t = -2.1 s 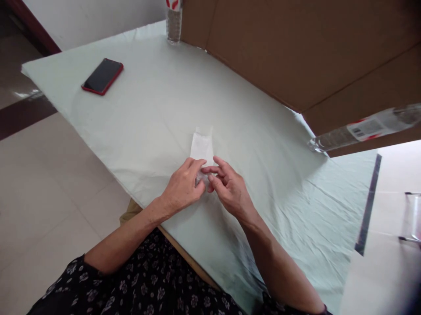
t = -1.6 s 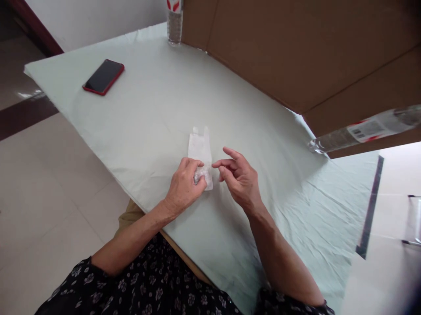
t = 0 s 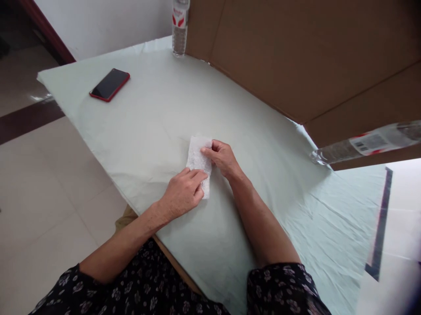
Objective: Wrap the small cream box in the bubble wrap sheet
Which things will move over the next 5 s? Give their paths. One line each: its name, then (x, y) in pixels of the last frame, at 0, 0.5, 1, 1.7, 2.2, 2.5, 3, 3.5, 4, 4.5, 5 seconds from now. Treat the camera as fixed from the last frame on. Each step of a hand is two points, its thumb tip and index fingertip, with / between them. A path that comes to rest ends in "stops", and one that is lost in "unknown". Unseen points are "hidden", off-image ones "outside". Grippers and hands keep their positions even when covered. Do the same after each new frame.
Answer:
bubble wrap sheet: (199, 162) (200, 159) (198, 161) (200, 171) (199, 186) (197, 194) (201, 182) (199, 170) (199, 167) (199, 172) (196, 171)
small cream box: hidden hidden hidden hidden hidden hidden (201, 188) (198, 182) (197, 179) (199, 179) (197, 175)
left hand: (195, 183)/(208, 179) (195, 183)/(206, 177) (196, 183)/(207, 178) (193, 182)/(192, 172) (198, 184)/(198, 175) (188, 193)/(197, 182) (199, 182)/(196, 178) (198, 179)/(200, 159) (198, 177)/(194, 150) (200, 177)/(196, 150) (196, 169)/(194, 149)
right hand: (201, 149)/(208, 153) (202, 143)/(203, 145) (198, 144)/(199, 147) (206, 154)/(202, 156) (207, 191)/(198, 186) (205, 202)/(194, 196) (206, 187)/(200, 173) (200, 173)/(202, 154) (203, 171)/(205, 156) (202, 150)/(204, 144) (200, 161)/(196, 158)

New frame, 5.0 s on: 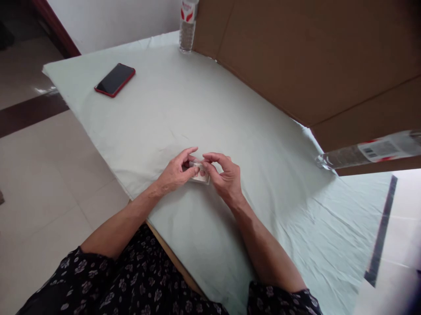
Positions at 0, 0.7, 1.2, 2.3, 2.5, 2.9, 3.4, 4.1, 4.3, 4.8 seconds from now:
bubble wrap sheet: (200, 171) (200, 171) (198, 174) (197, 173) (200, 172) (203, 169) (201, 167) (206, 163) (206, 164) (204, 160)
small cream box: (201, 175) (200, 171) (198, 174) (197, 173) (200, 175) (202, 174) (198, 184) (198, 179) stops
left hand: (200, 169)/(198, 149) (192, 165)/(192, 148) (194, 171)/(196, 151) (193, 173)/(198, 154) (197, 177)/(198, 150) (195, 181)/(201, 147) (197, 170)/(199, 157) (186, 158)/(190, 148) (191, 162)/(186, 152) (178, 155)/(176, 157)
right hand: (204, 162)/(200, 158) (209, 183)/(222, 152) (196, 183)/(205, 157) (204, 170)/(199, 173) (207, 160)/(204, 164) (213, 144)/(211, 151) (220, 115)/(217, 125) (227, 146)/(226, 156) (214, 151)/(212, 151) (219, 150)/(216, 156)

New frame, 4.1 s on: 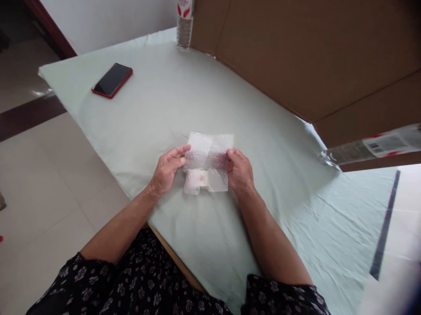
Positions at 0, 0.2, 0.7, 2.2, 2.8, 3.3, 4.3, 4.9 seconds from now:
bubble wrap sheet: (208, 163) (209, 164) (205, 161) (203, 175) (199, 178) stops
small cream box: (199, 179) (199, 179) (199, 179) (201, 175) (265, 180) (268, 181) (268, 181) (204, 177)
left hand: (187, 158)/(191, 148) (192, 162)/(187, 152) (179, 155)/(177, 157) (191, 201)/(194, 166) (189, 203)/(192, 170) (198, 189)/(204, 163) (182, 194)/(183, 168) (183, 196)/(182, 167)
right hand: (228, 145)/(228, 155) (215, 151)/(213, 150) (221, 149)/(218, 155) (200, 184)/(199, 162) (263, 185)/(272, 172) (208, 187)/(210, 162) (258, 181)/(275, 161) (202, 184)/(201, 166)

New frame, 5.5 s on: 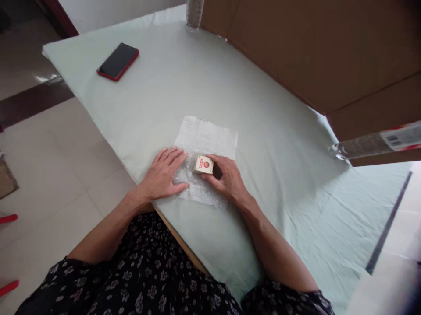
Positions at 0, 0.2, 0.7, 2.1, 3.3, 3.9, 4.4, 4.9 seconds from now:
bubble wrap sheet: (203, 157) (203, 157) (203, 157) (214, 147) (205, 149) (206, 148) stops
left hand: (188, 184)/(188, 154) (185, 196)/(191, 174) (183, 178)/(188, 180) (204, 165)/(201, 169) (176, 160)/(176, 150) (184, 163)/(178, 154) (184, 163)/(174, 166) (188, 162)/(185, 163)
right hand: (202, 174)/(202, 156) (202, 174)/(201, 154) (210, 196)/(209, 184) (216, 168)/(219, 173) (196, 172)/(193, 166) (197, 170)/(194, 168) (199, 170)/(194, 169) (201, 169)/(198, 173)

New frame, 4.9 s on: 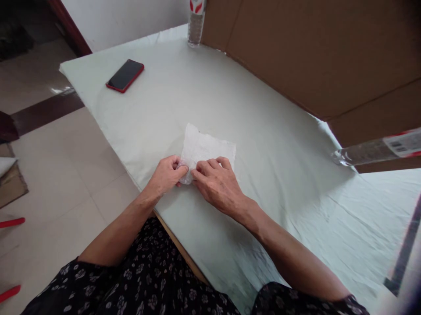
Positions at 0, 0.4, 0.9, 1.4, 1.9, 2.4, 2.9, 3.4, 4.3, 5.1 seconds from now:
bubble wrap sheet: (206, 152) (213, 156) (217, 163) (214, 161) (211, 156) (205, 155) (206, 159) (205, 157) (207, 160) (204, 183)
left hand: (188, 168)/(185, 168) (193, 175)/(200, 170) (200, 176)/(203, 175) (203, 177)/(206, 175) (205, 178)/(208, 176) (202, 181)/(208, 161) (202, 176)/(206, 162) (205, 175)/(213, 172) (203, 175)/(208, 170) (197, 178)/(199, 175)
right hand: (200, 175)/(198, 178) (205, 182)/(197, 184) (233, 190)/(248, 175) (221, 173)/(240, 156) (212, 168)/(226, 151) (212, 183)/(213, 155) (225, 163)/(227, 145) (219, 156)/(220, 144) (209, 148)/(211, 150) (210, 188)/(204, 187)

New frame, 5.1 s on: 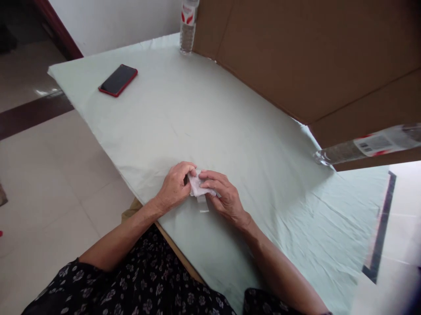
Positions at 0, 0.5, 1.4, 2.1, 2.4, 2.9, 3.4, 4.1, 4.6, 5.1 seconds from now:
bubble wrap sheet: (199, 185) (197, 181) (197, 169) (196, 169) stops
left hand: (192, 180)/(194, 177) (188, 183)/(197, 170) (197, 177)/(189, 154) (197, 176)/(193, 160) (198, 178)/(195, 164) (198, 180)/(196, 169) (197, 180)/(194, 168) (199, 178)/(196, 152) (198, 173)/(196, 151) (196, 166)/(195, 152)
right hand: (205, 189)/(199, 189) (206, 186)/(198, 182) (197, 176)/(201, 156) (198, 175)/(198, 162) (194, 178)/(193, 166) (199, 174)/(199, 166) (200, 159)/(199, 162) (201, 161)/(199, 163) (200, 156)/(198, 160) (198, 163)/(193, 163)

